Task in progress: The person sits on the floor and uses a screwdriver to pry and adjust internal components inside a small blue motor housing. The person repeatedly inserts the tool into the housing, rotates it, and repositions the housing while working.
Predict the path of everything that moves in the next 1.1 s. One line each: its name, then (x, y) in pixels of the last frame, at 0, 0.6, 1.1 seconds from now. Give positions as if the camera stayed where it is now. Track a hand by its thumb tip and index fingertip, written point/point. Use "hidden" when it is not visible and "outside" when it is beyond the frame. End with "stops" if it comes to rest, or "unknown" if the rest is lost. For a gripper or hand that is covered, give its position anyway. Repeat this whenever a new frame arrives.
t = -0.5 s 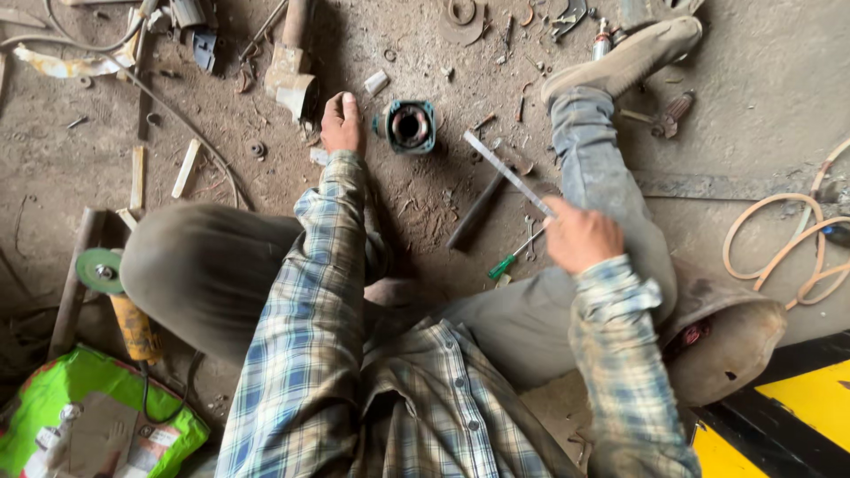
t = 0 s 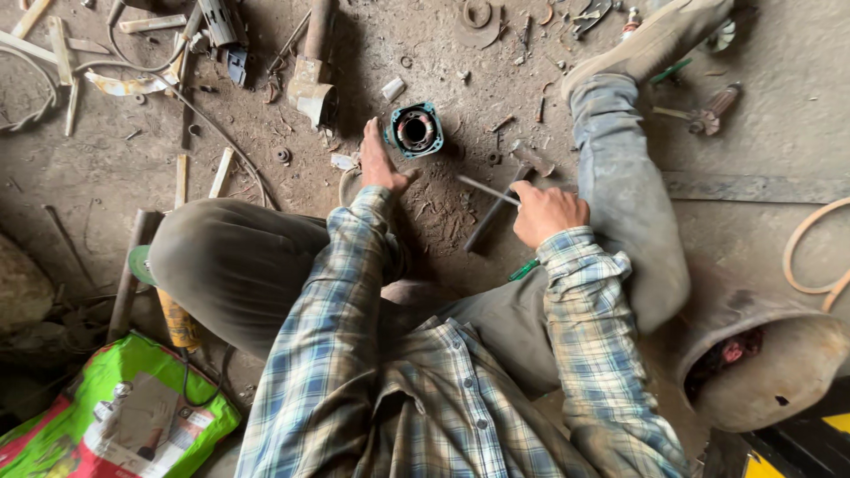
blue motor housing: (414, 130) (422, 131) (433, 137)
thin flat metal file: (494, 193) (440, 191) (440, 191)
left hand: (420, 172)/(370, 120) (424, 157)/(401, 129) (432, 166)/(422, 144)
right hand: (529, 205)/(516, 186) (483, 222)/(482, 193) (481, 209)/(482, 172)

